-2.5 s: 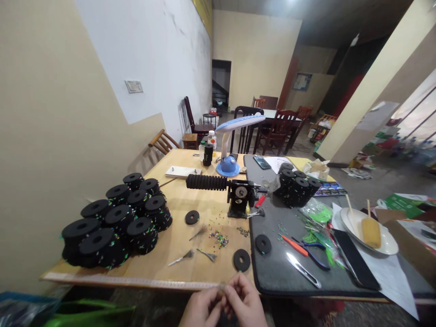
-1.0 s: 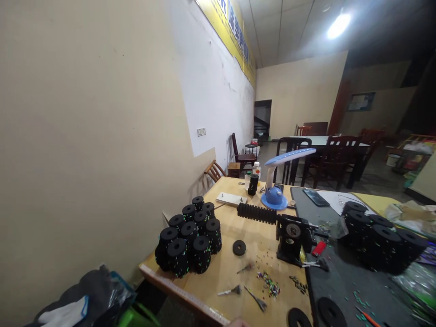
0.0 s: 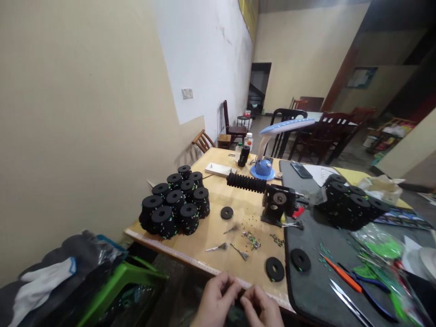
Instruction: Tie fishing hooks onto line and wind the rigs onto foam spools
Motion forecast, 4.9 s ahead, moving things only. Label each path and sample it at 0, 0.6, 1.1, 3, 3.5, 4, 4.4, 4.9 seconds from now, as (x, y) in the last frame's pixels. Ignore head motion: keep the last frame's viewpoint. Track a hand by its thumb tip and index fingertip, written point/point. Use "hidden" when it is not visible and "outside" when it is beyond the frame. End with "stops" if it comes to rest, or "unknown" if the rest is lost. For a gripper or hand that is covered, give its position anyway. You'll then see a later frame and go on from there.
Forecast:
orange-stemmed wire threader bundle: (232, 229) (232, 229) (232, 229) (238, 226) (244, 257) (246, 285) (248, 290) (245, 296)
left hand: (243, 282)/(237, 295) (243, 289)/(239, 301) (242, 289)/(237, 301) (231, 231)/(239, 228) (246, 263)/(244, 263) (256, 291)/(246, 295) (260, 297)/(246, 299) (256, 297)/(251, 295)

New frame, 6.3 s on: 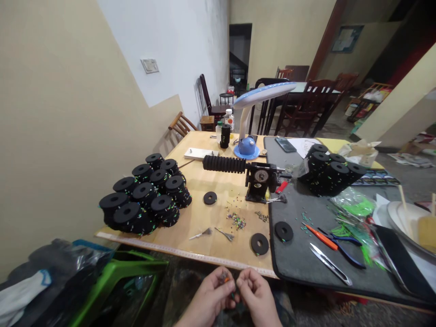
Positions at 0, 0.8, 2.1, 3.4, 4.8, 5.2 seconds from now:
orange-stemmed wire threader bundle: (226, 281) (227, 282) (224, 276) (221, 281) (225, 293) (225, 294)
left hand: (236, 281)/(231, 285) (240, 283)/(232, 287) (237, 277)/(231, 283) (233, 283)/(226, 289) (222, 293)/(230, 300) (226, 292)/(230, 299)
right hand: (238, 277)/(239, 286) (242, 274)/(243, 283) (238, 283)/(236, 285) (239, 294)/(235, 280) (235, 289)/(234, 282) (236, 286)/(236, 295)

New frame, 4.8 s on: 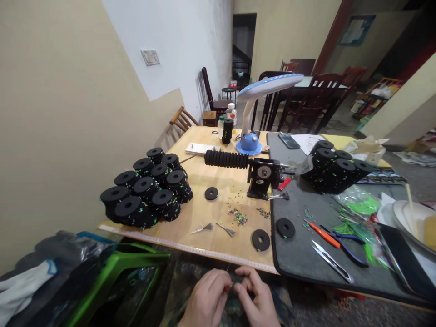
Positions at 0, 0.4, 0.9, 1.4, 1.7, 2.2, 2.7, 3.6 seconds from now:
orange-stemmed wire threader bundle: (226, 287) (226, 289) (229, 285) (227, 284) (227, 282) (225, 283) (223, 271) (215, 273)
left hand: (223, 287)/(231, 295) (227, 287)/(231, 293) (235, 287)/(233, 292) (237, 287)/(235, 287) (234, 289)/(234, 289) (236, 281)/(236, 288) (231, 268)/(233, 272) (232, 271)/(231, 280)
right hand: (236, 284)/(234, 277) (237, 281)/(237, 289) (244, 271)/(246, 282) (246, 273)/(247, 283) (245, 275)/(246, 285) (242, 274)/(242, 282) (237, 286)/(242, 293) (238, 279)/(240, 288)

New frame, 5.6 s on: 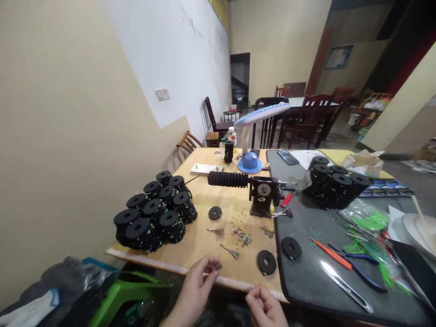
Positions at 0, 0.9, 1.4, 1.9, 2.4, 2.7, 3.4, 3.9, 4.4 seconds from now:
white-stemmed wire threader bundle: (212, 268) (232, 304) (233, 313) (229, 309) (230, 310) (232, 311) (236, 313) (235, 313) (233, 310)
left hand: (218, 268)/(219, 265) (240, 302)/(232, 310) (241, 300)/(235, 309) (238, 303)/(233, 309) (231, 305)/(233, 314) (230, 310)/(235, 318) (236, 312)/(240, 319) (241, 317)/(240, 323) (243, 313)/(241, 318)
right hand: (247, 292)/(250, 305) (239, 292)/(242, 307) (240, 295)/(244, 311) (238, 306)/(243, 324) (236, 304)/(243, 325) (239, 300)/(243, 320) (241, 296)/(245, 310) (249, 291)/(250, 304) (246, 295)/(248, 308)

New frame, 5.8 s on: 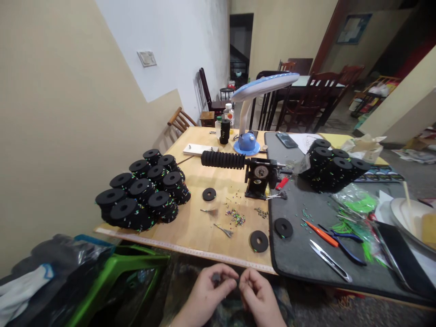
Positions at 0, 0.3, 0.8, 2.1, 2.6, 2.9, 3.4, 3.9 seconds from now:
white-stemmed wire threader bundle: (217, 278) (210, 272) (215, 280) (214, 238) (212, 238) (210, 239) stops
left hand: (234, 281)/(235, 280) (228, 269)/(226, 279) (227, 274)/(227, 285) (217, 237)/(221, 233) (230, 217)/(233, 221) (231, 219)/(235, 221) (233, 248)/(239, 255) (235, 256)/(235, 260)
right hand: (238, 280)/(242, 290) (239, 281)/(239, 288) (241, 272)/(239, 248) (248, 258)/(248, 266) unknown

